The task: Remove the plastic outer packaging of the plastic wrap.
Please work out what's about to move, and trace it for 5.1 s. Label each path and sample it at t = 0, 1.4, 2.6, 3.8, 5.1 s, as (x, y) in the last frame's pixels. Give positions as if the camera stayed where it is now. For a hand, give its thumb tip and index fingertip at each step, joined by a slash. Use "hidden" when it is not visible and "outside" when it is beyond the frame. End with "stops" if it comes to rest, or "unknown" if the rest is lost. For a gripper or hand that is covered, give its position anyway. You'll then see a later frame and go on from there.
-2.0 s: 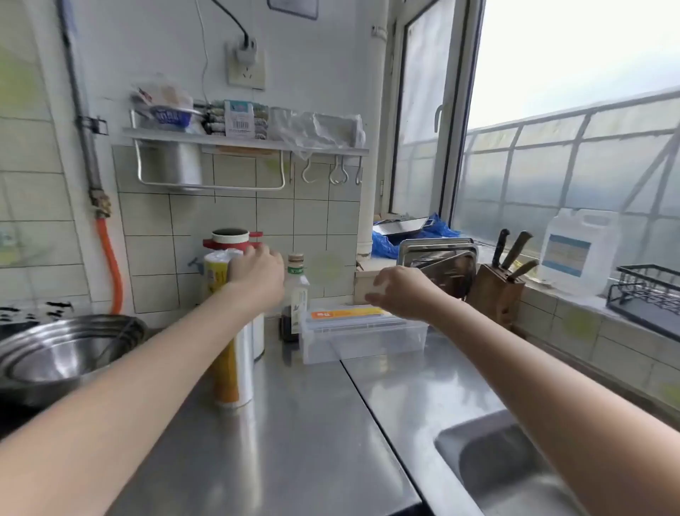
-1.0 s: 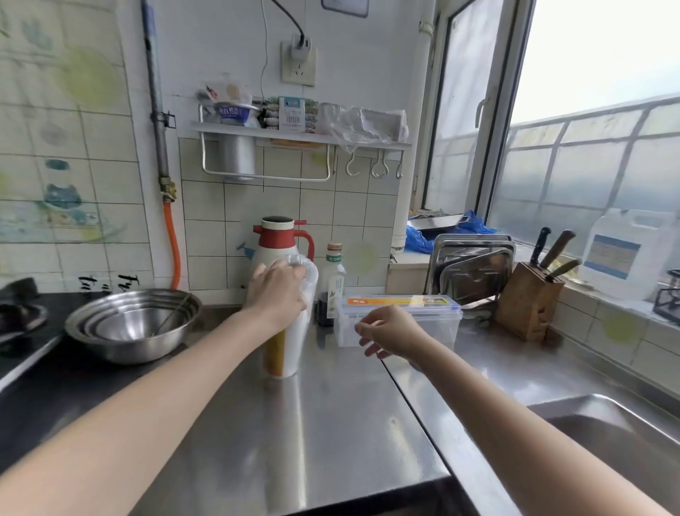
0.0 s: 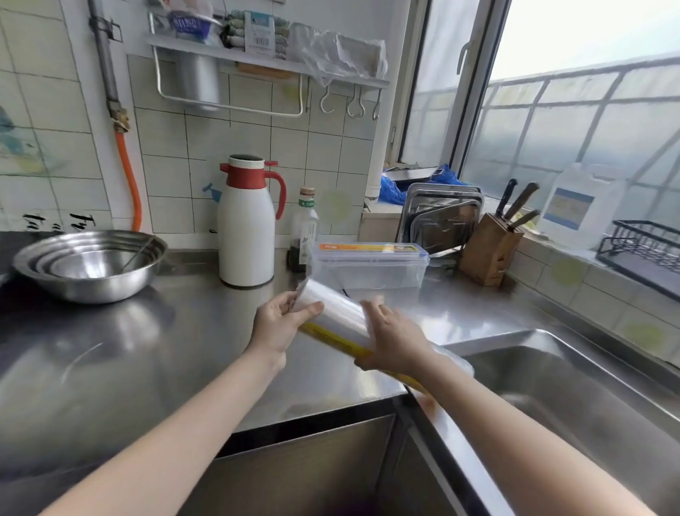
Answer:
plastic wrap roll: (367, 335) (367, 354) stops
clear plastic outer packaging: (367, 335) (363, 355) (360, 352) (361, 353) (354, 358)
yellow and white paper label: (356, 349) (356, 370) (354, 368) (354, 370) (354, 376)
left hand: (323, 307)/(315, 296) (268, 352)/(265, 343) (260, 349)/(247, 335) (236, 357)/(256, 320) (247, 361)/(266, 344)
right hand: (357, 365)/(361, 308) (345, 375)/(338, 324) (344, 373)/(338, 324) (343, 377)/(339, 323) (344, 383)/(333, 327)

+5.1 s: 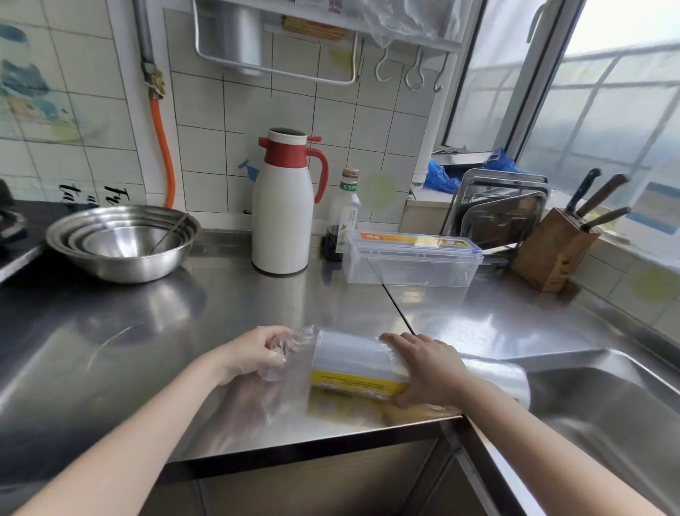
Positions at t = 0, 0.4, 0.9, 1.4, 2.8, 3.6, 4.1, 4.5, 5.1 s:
plastic wrap roll: (414, 370) (414, 371) (413, 372) (413, 379) (313, 359) (310, 364) stops
clear plastic outer packaging: (398, 368) (398, 369) (396, 369) (396, 374) (298, 358) (294, 363) (307, 370) stops
yellow and white paper label: (398, 389) (397, 390) (396, 388) (413, 395) (309, 377) (309, 389) (312, 400) stops
left hand: (281, 363)/(302, 345) (278, 350)/(291, 339) (254, 313)/(262, 323) (410, 367)/(397, 314) (339, 395)/(344, 339) (337, 399)/(344, 334) (319, 421)/(336, 352) (321, 421)/(335, 354) (322, 427)/(334, 356)
right hand: (390, 399)/(377, 331) (391, 400)/(378, 332) (392, 400)/(378, 331) (428, 355)/(447, 323) (429, 366)/(415, 374) (456, 373)/(462, 373) (436, 422)/(423, 386) (439, 393)/(427, 383) (448, 370)/(447, 369)

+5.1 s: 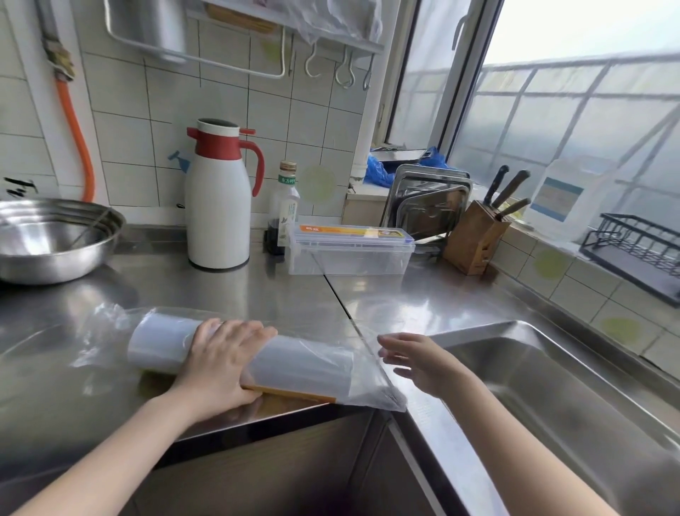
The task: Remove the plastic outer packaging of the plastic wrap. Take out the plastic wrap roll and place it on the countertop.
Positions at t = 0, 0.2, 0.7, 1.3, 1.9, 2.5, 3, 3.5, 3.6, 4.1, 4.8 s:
plastic wrap roll: (242, 356) (243, 357) (242, 341) (249, 310) (224, 321) (217, 338) (229, 342) (239, 339) (228, 340) (206, 337) (207, 337)
clear plastic outer packaging: (242, 356) (243, 357) (244, 336) (251, 302) (220, 322) (198, 361) (154, 363) (126, 333) (115, 339) (99, 371) (36, 347)
yellow and white paper label: (250, 388) (248, 388) (247, 368) (252, 344) (211, 294) (213, 306) (198, 345) (234, 327) (222, 327) (195, 324) (189, 321)
left hand: (256, 410)/(269, 342) (255, 408)/(269, 342) (250, 375)/(268, 319) (235, 330)/(264, 285) (244, 273)/(218, 287) (178, 312)/(189, 310) (101, 289)/(131, 276) (35, 281)/(58, 274) (27, 287)/(51, 278) (41, 315)/(38, 280) (192, 320)/(182, 325)
right hand: (374, 345)/(374, 345) (394, 320)/(387, 338) (375, 295)/(351, 305) (338, 257)/(296, 293) (295, 265)/(256, 325) (220, 378)/(238, 346) (234, 355)/(239, 306) (211, 350)/(240, 303) (199, 352)/(224, 302) (201, 334)/(219, 322) (205, 338)/(218, 310)

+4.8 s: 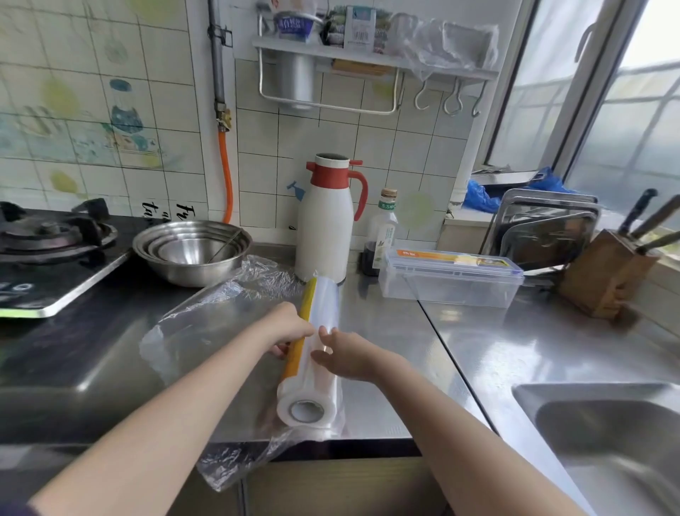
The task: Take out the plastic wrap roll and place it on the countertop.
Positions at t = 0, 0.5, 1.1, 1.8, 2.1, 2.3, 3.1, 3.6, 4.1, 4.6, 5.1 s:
plastic wrap roll: (314, 349) (317, 350) (340, 348) (376, 351) (376, 352) (379, 351) (338, 247) (335, 249) (343, 255) (346, 257) (350, 257)
clear plastic outer packaging: (223, 340) (223, 340) (223, 340) (163, 360) (155, 360) (140, 361) (253, 285) stops
yellow and white paper label: (300, 332) (272, 357) (281, 354) (257, 362) (244, 361) (241, 360) (273, 318) stops
left hand: (304, 332)/(296, 335) (256, 345)/(282, 320) (284, 363)/(274, 355) (253, 363)/(251, 351) (237, 363)/(235, 355) (232, 361)/(230, 351) (350, 225)/(331, 222) (353, 247)/(325, 223) (361, 255)/(329, 229) (353, 254)/(341, 241) (377, 236)/(337, 209)
right hand: (314, 350)/(324, 325) (324, 351)/(332, 339) (309, 350)/(344, 308) (346, 357)/(405, 327) (349, 355)/(404, 329) (355, 358)/(382, 351) (323, 289)/(353, 250) (345, 272)/(353, 256) (402, 267)/(404, 263) (440, 273)/(438, 273) (367, 268)/(368, 253)

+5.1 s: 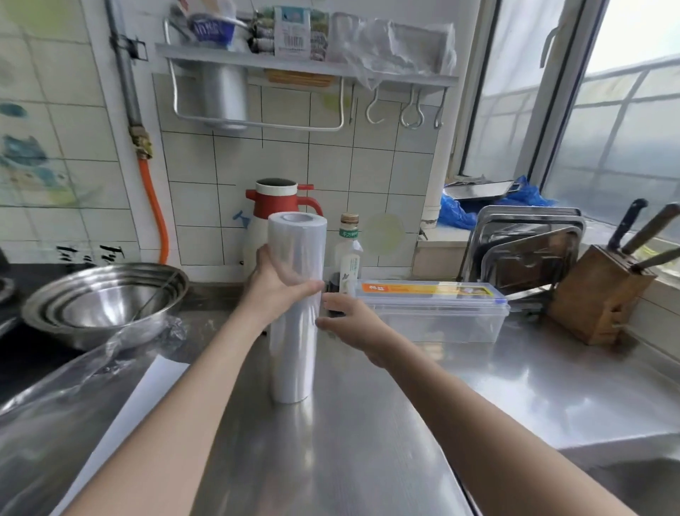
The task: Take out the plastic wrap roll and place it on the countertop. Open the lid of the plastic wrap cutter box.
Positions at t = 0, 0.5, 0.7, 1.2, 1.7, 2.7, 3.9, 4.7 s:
clear lidded cutter box: (427, 312) (427, 312) (427, 312) (427, 312) (423, 310) (433, 339) (455, 415) (447, 395)
left hand: (324, 281)/(277, 247) (317, 289)/(271, 261) (305, 355)/(272, 333) (385, 348)/(369, 346) (379, 315)/(387, 281) (380, 334)/(396, 314) (394, 400)/(404, 366) (383, 310)/(350, 293)
right hand: (316, 321)/(320, 298) (323, 324)/(328, 307) (360, 324)/(362, 308) (448, 339)/(445, 334) (460, 319)/(465, 282) (503, 345)/(481, 310) (571, 426)/(523, 368) (579, 410)/(575, 412)

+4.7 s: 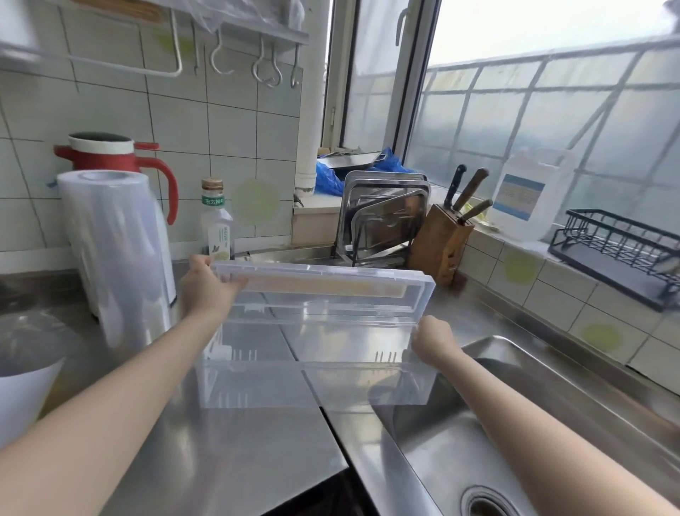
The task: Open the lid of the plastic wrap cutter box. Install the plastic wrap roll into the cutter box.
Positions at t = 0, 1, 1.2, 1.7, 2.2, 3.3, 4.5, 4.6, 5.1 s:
white plastic roll end holder: (216, 353) (216, 353) (216, 353) (229, 338) (231, 340) (233, 331) (193, 166) (173, 133) (125, 160)
white plastic roll end holder: (414, 356) (414, 356) (414, 356) (403, 323) (398, 322) (405, 319) (295, 252) (271, 246) (237, 243)
left hand: (249, 275)/(212, 262) (250, 294)/(238, 304) (242, 289)/(234, 311) (215, 324)/(218, 322) (208, 323)/(217, 306) (208, 322)/(226, 324) (149, 135)/(169, 91) (133, 112)/(159, 66) (94, 146)/(112, 145)
right hand: (418, 335)/(417, 338) (412, 305)/(412, 314) (415, 312)/(413, 316) (426, 323)/(421, 321) (434, 322)/(423, 324) (430, 315)/(426, 318) (339, 251)/(342, 248) (326, 244)/(328, 241) (302, 243)/(306, 239)

